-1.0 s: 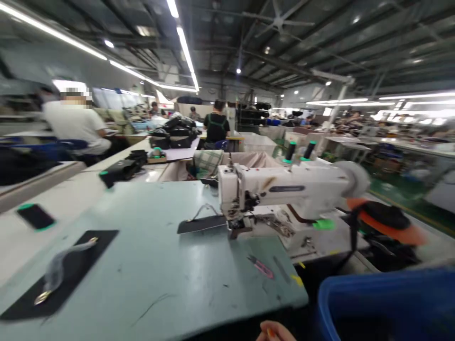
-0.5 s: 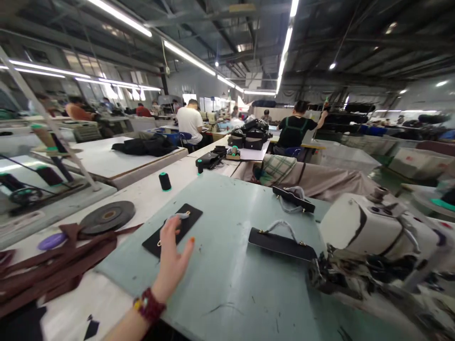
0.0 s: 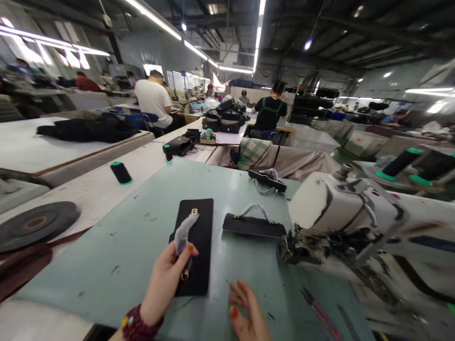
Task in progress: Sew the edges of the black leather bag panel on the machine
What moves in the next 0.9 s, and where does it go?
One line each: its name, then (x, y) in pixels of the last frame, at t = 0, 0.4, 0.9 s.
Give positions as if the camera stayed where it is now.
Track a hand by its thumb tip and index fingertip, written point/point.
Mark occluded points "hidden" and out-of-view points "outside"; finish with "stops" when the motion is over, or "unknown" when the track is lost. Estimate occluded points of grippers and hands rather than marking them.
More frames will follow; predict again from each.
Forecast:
black leather bag panel with wrapped handle: (192, 246) (252, 263) (263, 236)
left hand: (192, 247)/(194, 252) (241, 271)/(243, 268) (264, 241)/(264, 242)

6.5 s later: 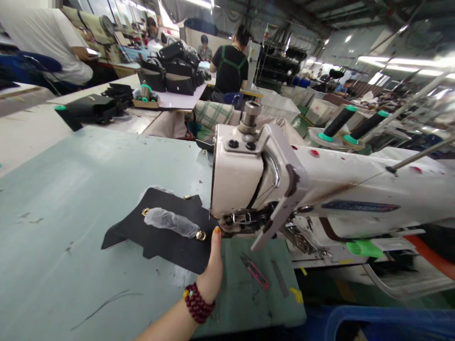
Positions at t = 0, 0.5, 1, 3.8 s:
black leather bag panel with wrapped handle: hidden hidden (177, 226) (189, 265)
black leather bag panel with wrapped handle: (121, 234) (121, 234) (134, 216) hidden

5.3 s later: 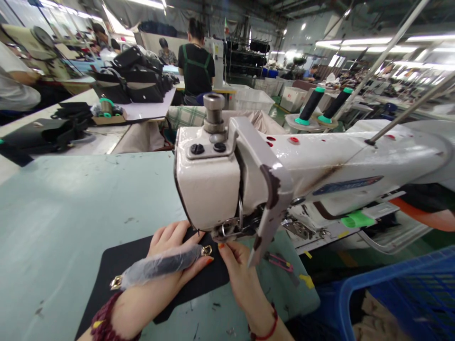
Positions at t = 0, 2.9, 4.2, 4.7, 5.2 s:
black leather bag panel with wrapped handle: (158, 275) (172, 253) (167, 255) (169, 253) (170, 252)
right hand: (221, 242)/(221, 261) (218, 235)/(220, 259) (221, 240)/(219, 259) (217, 251)/(212, 264) (212, 269)/(209, 283)

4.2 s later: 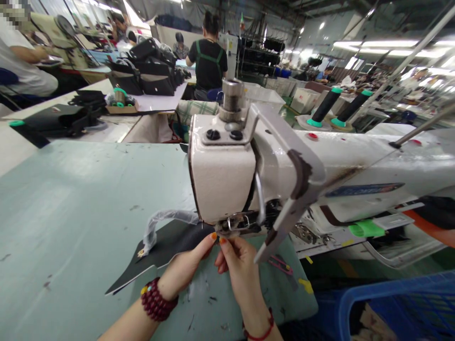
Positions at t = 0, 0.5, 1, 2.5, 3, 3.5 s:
black leather bag panel with wrapped handle: (169, 245) (171, 244) (172, 242) (177, 266) (177, 278) (195, 289)
right hand: (222, 236)/(219, 254) (218, 246)/(212, 259) (212, 263)/(207, 277) unknown

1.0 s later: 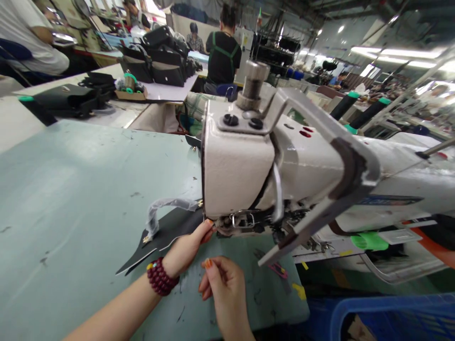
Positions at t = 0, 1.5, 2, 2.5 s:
black leather bag panel with wrapped handle: (169, 233) (172, 257) (172, 269) (189, 282)
left hand: (213, 224)/(212, 237) (214, 226)/(222, 226) (205, 212)/(211, 195) (217, 226)/(226, 213)

